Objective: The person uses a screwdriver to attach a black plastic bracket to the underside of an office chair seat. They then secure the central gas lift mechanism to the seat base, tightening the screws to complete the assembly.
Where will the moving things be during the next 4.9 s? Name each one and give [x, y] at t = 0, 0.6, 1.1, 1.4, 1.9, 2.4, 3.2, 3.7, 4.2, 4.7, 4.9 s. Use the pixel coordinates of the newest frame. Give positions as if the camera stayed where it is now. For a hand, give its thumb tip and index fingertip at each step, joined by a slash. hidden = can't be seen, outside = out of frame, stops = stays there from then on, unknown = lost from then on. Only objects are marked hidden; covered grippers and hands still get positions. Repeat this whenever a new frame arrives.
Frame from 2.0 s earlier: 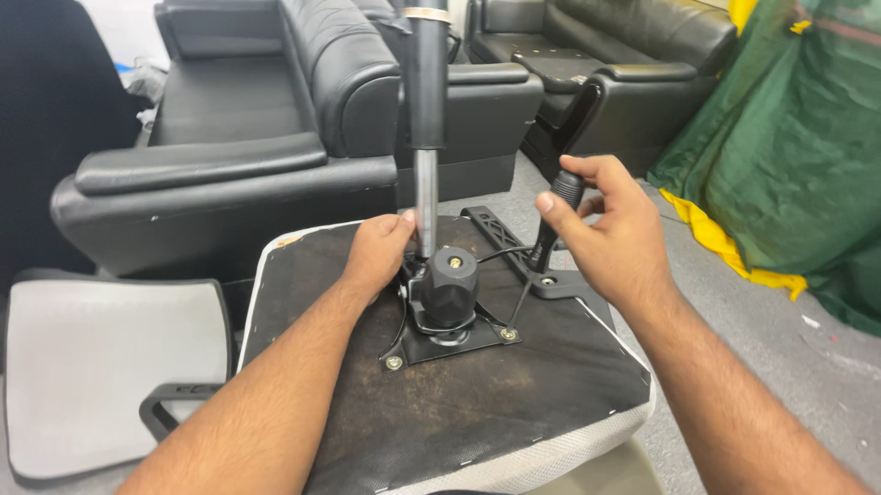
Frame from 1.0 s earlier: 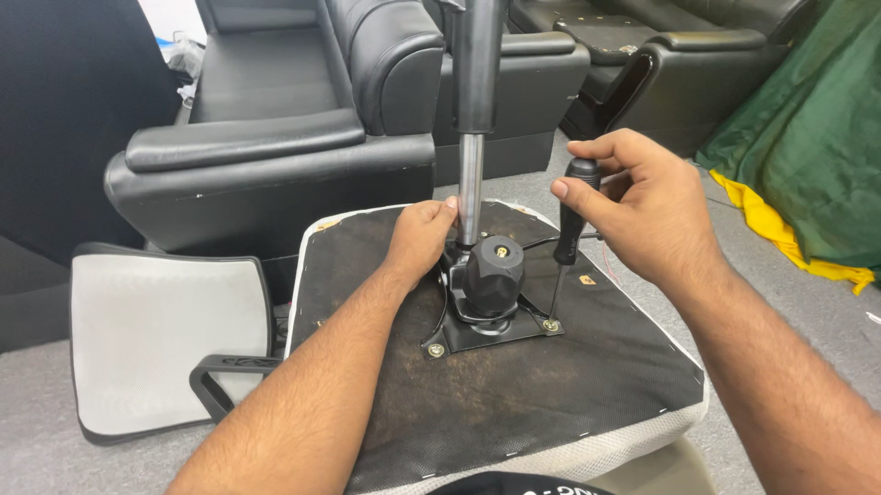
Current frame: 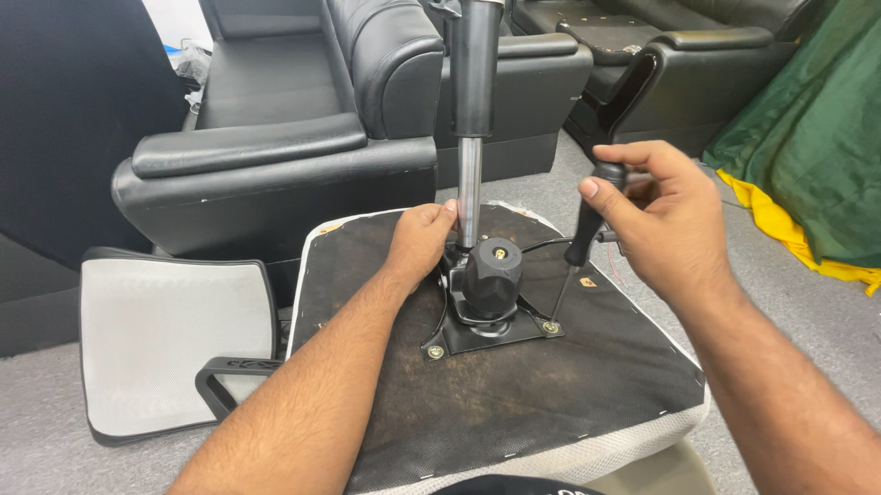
black-handled screwdriver: [584, 237] [593, 238] [585, 232] [584, 233] [584, 234] [581, 236] [583, 233] [608, 203] [601, 233] [599, 242] [595, 239]
left hand: [452, 203]/[461, 227] [453, 203]/[462, 228] [450, 202]/[460, 227] [450, 203]/[458, 228] [451, 204]/[456, 231] [450, 204]/[459, 230] [490, 187]/[481, 198] [634, 244]/[608, 251] [575, 325]/[562, 296] [547, 352]/[534, 323] [552, 352]/[539, 320]
right hand: [590, 189]/[602, 156] [607, 179]/[616, 150] [598, 181]/[605, 149] [600, 180]/[607, 145] [596, 180]/[592, 152] [597, 183]/[603, 153] [601, 181]/[604, 148] [620, 173]/[632, 144] [617, 193]/[630, 166] [617, 197]/[625, 168] [621, 191]/[621, 162]

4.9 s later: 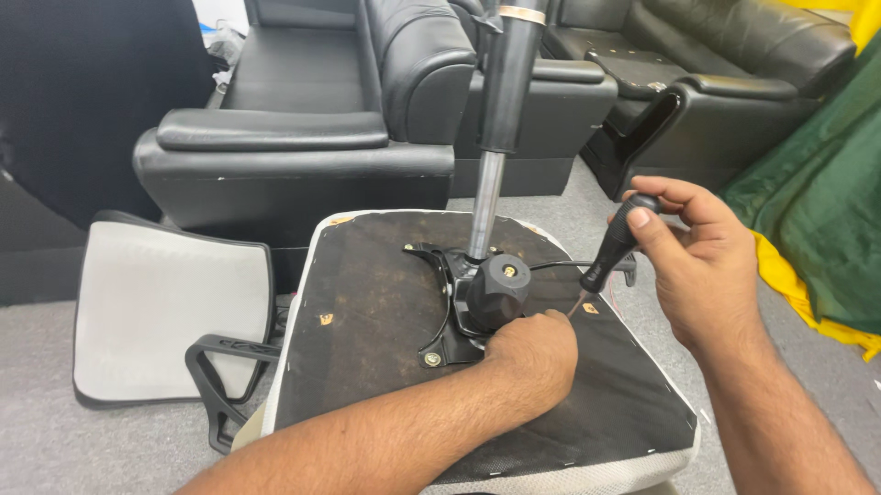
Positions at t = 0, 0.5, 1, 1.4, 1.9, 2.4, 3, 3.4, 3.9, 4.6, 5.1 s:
black-handled screwdriver: [606, 261] [640, 243] [639, 315] [630, 323] [622, 330] [622, 336] [619, 333] [618, 333] [612, 332] stops
left hand: [548, 368]/[539, 335] [554, 378]/[543, 349] [562, 401]/[567, 360] [563, 391]/[572, 363] [553, 404]/[559, 374] [548, 410]/[555, 373] [547, 403]/[562, 355] [543, 400]/[553, 345] [543, 394]/[550, 342] [533, 395]/[540, 353] [540, 386]/[545, 336]
right hand: [638, 216]/[641, 187] [662, 203]/[678, 161] [631, 272]/[614, 275] [622, 273]/[609, 271] [613, 273]/[600, 267] [617, 276]/[604, 270] [614, 274]/[600, 265] [613, 272]/[599, 265] [607, 273]/[595, 266] stops

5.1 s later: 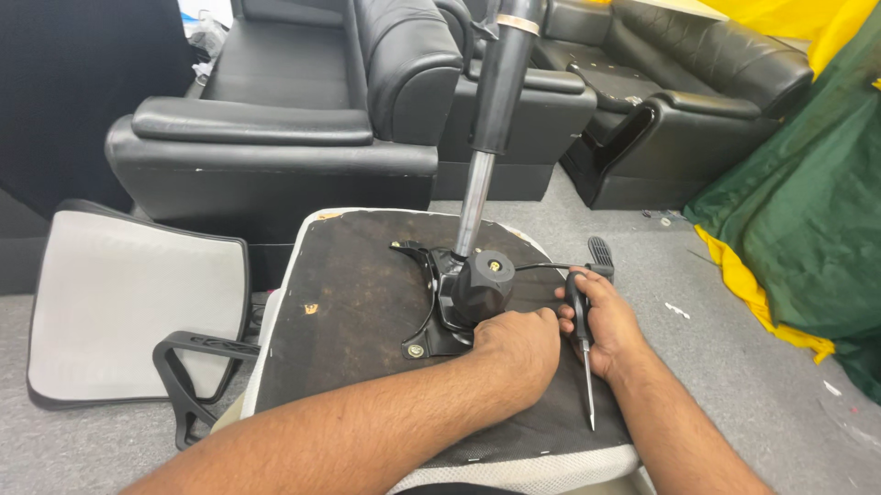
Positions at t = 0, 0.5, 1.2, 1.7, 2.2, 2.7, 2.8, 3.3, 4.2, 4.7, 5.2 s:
left hand: [519, 381]/[525, 333] [521, 385]/[524, 343] [514, 393]/[519, 374] [517, 395]/[523, 356] [514, 399]/[521, 376] [515, 400]/[522, 377] [519, 400]/[526, 355] [518, 403]/[525, 353] [519, 400]/[524, 355] [515, 403]/[525, 371] [518, 398]/[526, 348]

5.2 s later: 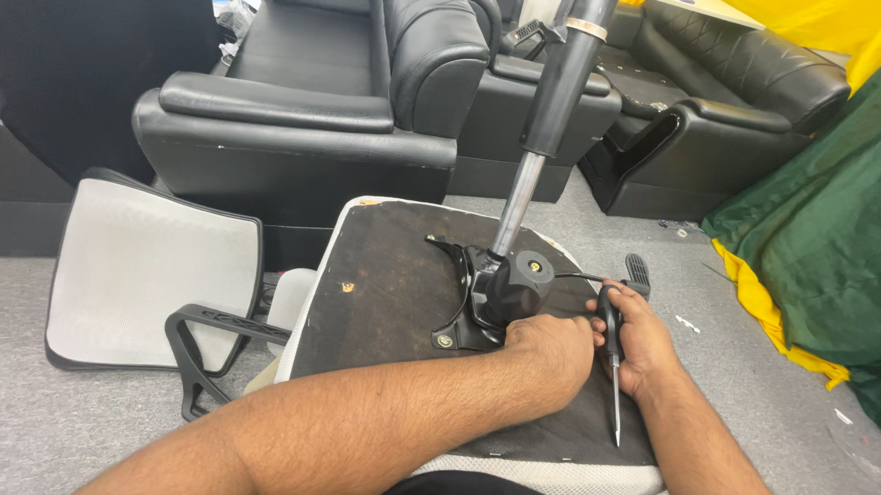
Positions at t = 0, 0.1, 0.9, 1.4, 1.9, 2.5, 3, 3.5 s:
left hand: [542, 391]/[552, 344] [543, 392]/[556, 336] [544, 388]/[553, 334] [543, 386]/[555, 336] [538, 386]/[549, 343] [542, 389]/[555, 341] [538, 392]/[548, 362] [540, 392]/[546, 368]

